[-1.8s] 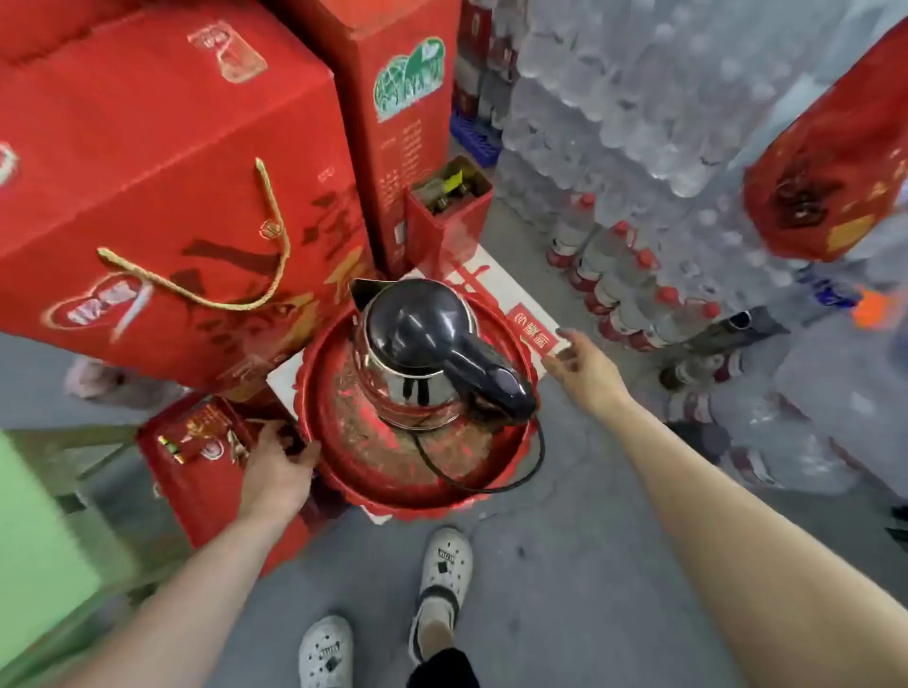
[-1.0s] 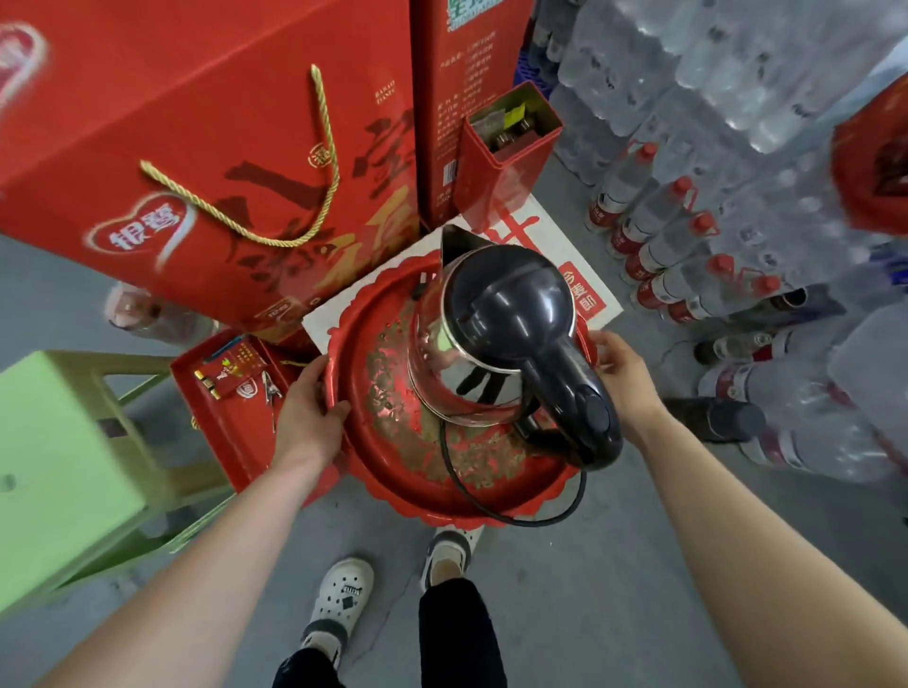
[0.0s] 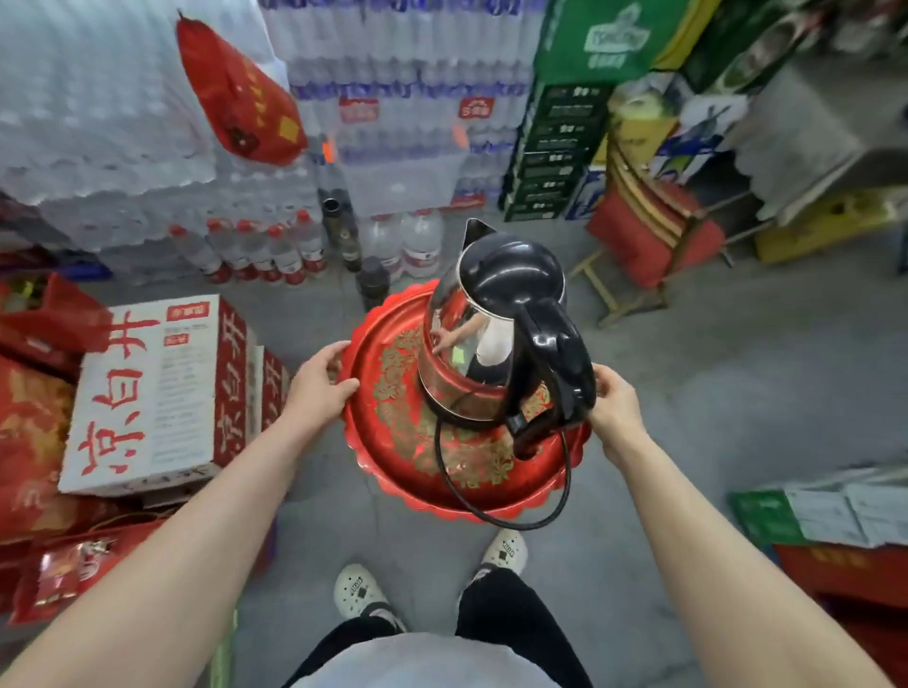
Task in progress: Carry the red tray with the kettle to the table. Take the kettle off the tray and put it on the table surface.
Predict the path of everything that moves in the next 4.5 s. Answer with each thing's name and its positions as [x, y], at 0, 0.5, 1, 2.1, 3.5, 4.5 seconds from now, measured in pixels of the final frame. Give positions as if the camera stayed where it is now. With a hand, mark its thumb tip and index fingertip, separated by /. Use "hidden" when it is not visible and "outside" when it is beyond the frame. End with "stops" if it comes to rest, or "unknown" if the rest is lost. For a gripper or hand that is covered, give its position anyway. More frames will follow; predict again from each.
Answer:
red round tray: [465, 401] [728, 356] [881, 281] outside outside outside
steel kettle with black handle: [494, 326] [789, 300] outside outside outside outside
black kettle base with cord: [468, 411] [728, 367] [873, 288] outside outside outside
left hand: [355, 385]/[351, 344] [634, 304]/[640, 273] [803, 224]/[808, 205] outside [895, 75]/[885, 65] outside
right hand: [574, 395]/[576, 371] [841, 397]/[840, 377] outside outside outside outside

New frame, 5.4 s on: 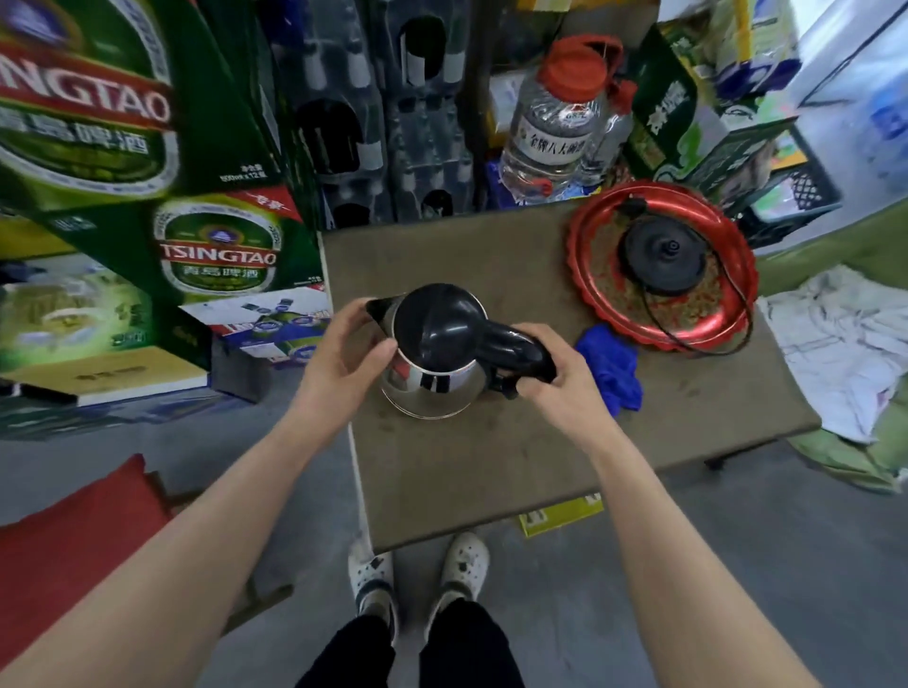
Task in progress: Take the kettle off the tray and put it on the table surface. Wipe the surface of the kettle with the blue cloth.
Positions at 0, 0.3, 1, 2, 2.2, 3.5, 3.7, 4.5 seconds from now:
steel kettle with black handle: [437, 352] [449, 349] [455, 368] [432, 366] [435, 374] [434, 372] [429, 375] [446, 368]
blue cloth: [610, 366] [594, 359] [539, 531] [484, 368] [451, 422] [466, 417] [487, 307] [491, 394]
left hand: [392, 341]/[384, 301] [401, 334]/[392, 294] [540, 553]/[547, 502] [461, 382]/[466, 273] [457, 401]/[457, 288] [447, 388]/[455, 290] [445, 388]/[452, 293] [470, 389]/[454, 296]
right hand: [526, 393]/[503, 340] [589, 395]/[602, 342] [596, 504]/[565, 488] [472, 378]/[505, 344] [471, 417]/[501, 401] [498, 413]/[510, 391] [495, 341]/[503, 299] [487, 414]/[514, 376]

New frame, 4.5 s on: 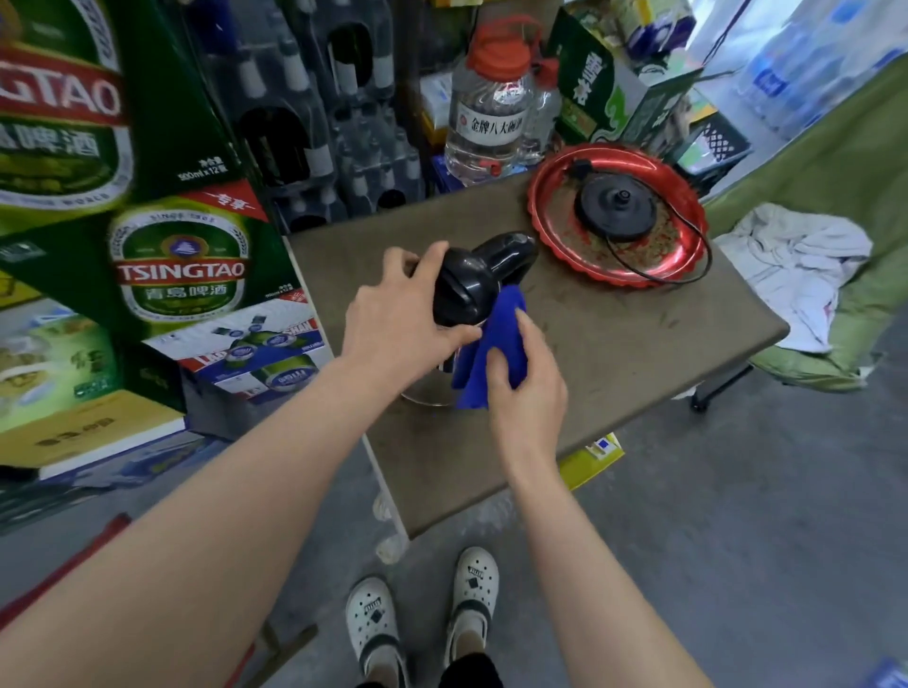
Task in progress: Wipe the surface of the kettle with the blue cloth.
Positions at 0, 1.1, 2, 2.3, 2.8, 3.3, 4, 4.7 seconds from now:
steel kettle with black handle: [451, 315] [461, 339] [448, 341] [468, 332] [471, 333] [473, 332] [499, 324] [501, 318]
blue cloth: [494, 348] [503, 352] [321, 353] [410, 314] [422, 327] [435, 308] [441, 388] [469, 405]
left hand: [479, 331]/[444, 246] [473, 344]/[433, 261] [319, 339]/[320, 343] [404, 308]/[398, 285] [410, 337]/[405, 293] [412, 319]/[424, 272] [434, 393]/[428, 352] [414, 277]/[451, 203]
right hand: [499, 356]/[517, 315] [513, 356]/[527, 313] [523, 223]/[544, 199] [471, 236]/[468, 214] [472, 319]/[500, 259] [463, 342]/[495, 259] [505, 343]/[505, 256] [494, 422]/[500, 421]

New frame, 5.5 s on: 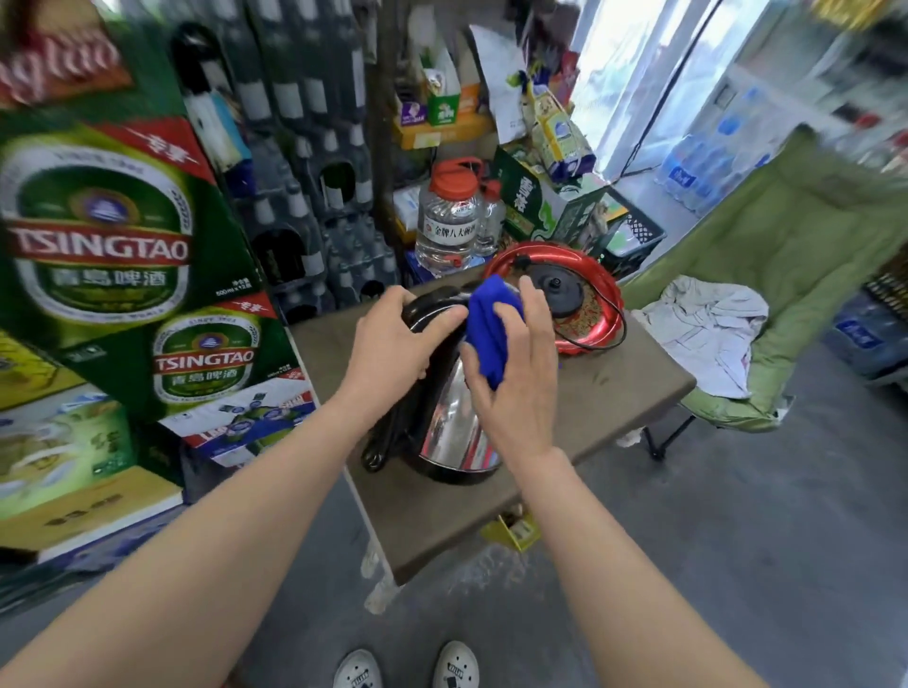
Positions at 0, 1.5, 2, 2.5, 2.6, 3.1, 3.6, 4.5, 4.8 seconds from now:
steel kettle with black handle: [451, 390] [680, 174] [712, 190] [704, 175] [678, 179] [629, 158] [651, 172] [648, 212] [617, 208]
blue cloth: [491, 323] outside outside [665, 43] [629, 22] [637, 82] [714, 102] [675, 27] [693, 149]
left hand: [461, 310]/[426, 324] outside outside outside outside outside outside/[437, 30] outside/[477, 57] outside/[436, 55]
right hand: [465, 345]/[494, 308] [666, 8]/outside outside outside [586, 30]/outside [619, 61]/outside outside outside [753, 99]/[709, 97]

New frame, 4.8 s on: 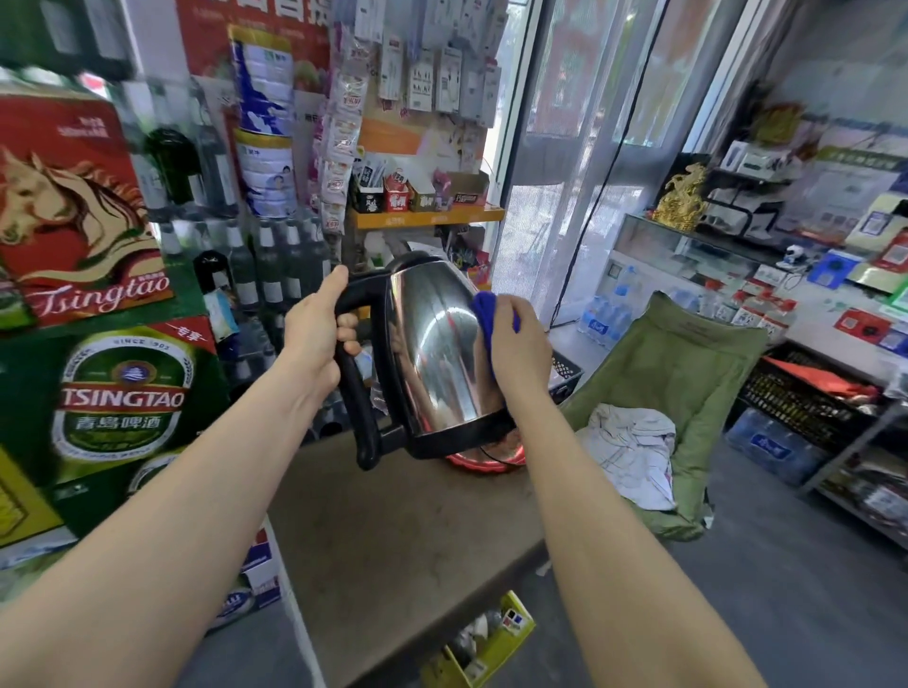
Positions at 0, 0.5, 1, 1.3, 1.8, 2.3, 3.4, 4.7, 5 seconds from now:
steel kettle with black handle: [440, 355] [440, 370] [443, 380] [428, 363] [435, 390] [402, 462] [389, 522] [408, 525] [430, 463]
blue cloth: [490, 323] [469, 304] [448, 292] [435, 366] [463, 327] [450, 534] [408, 534] [304, 553] [377, 440]
left hand: [347, 268]/[350, 291] [360, 284]/[357, 306] [379, 284]/[378, 306] [353, 278]/[352, 302] [380, 299]/[370, 323] [378, 418]/[359, 443] [395, 535]/[378, 537] [301, 535]/[302, 522] [376, 454]/[359, 405]
right hand: [505, 303]/[496, 299] [472, 293]/[471, 286] [433, 296]/[462, 257] [409, 381]/[424, 330] [455, 322]/[476, 298] [451, 514]/[457, 485] [447, 499]/[437, 477] [406, 517]/[423, 519] [445, 444]/[453, 438]

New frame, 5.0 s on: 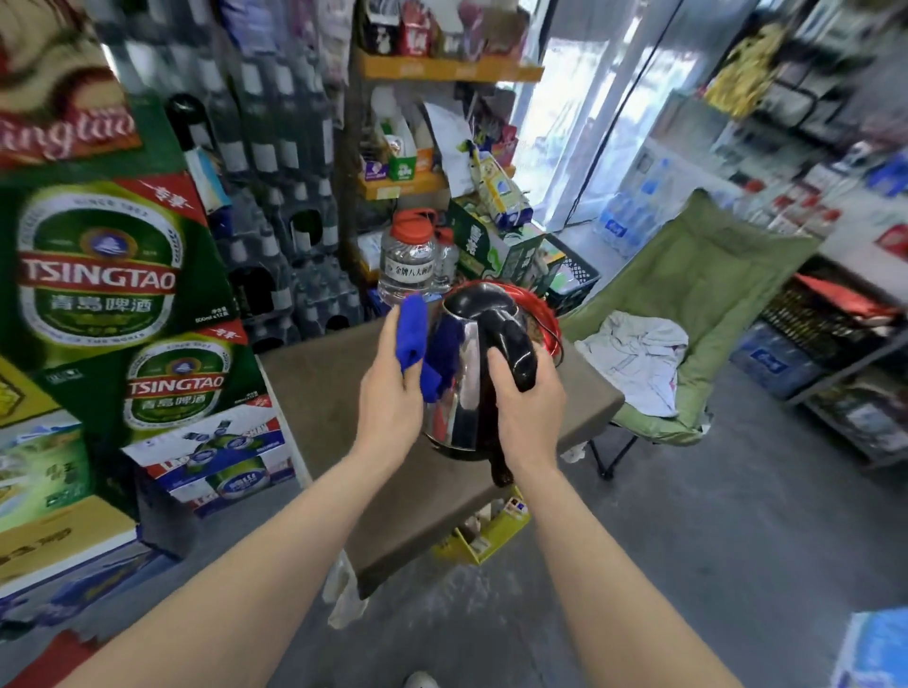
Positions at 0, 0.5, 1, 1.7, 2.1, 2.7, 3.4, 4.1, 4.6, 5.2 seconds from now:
steel kettle with black handle: [471, 369] [523, 319] [529, 282] [519, 255] [516, 250] [504, 216] [511, 254] [544, 216] [542, 223] [430, 371]
blue cloth: [414, 340] [474, 282] [474, 260] [467, 216] [475, 228] [485, 242] [529, 101] [523, 271] [522, 126] [374, 355]
left hand: [413, 356]/[393, 298] [527, 305]/[512, 238] [514, 302]/[516, 220] [504, 254]/[493, 169] [518, 266]/[520, 180] [530, 295]/[562, 219] [528, 104]/[521, 71] [553, 329]/[610, 259] [520, 134]/[508, 84] [365, 314]/[371, 310]
right hand: [494, 349]/[502, 343] [564, 246]/[562, 271] [573, 196]/[577, 231] [593, 144]/[612, 135] [599, 138]/[611, 135] [635, 138]/[641, 137] [652, 162]/[649, 158] [699, 144]/[692, 153] [696, 144]/[690, 147] [450, 389]/[467, 356]

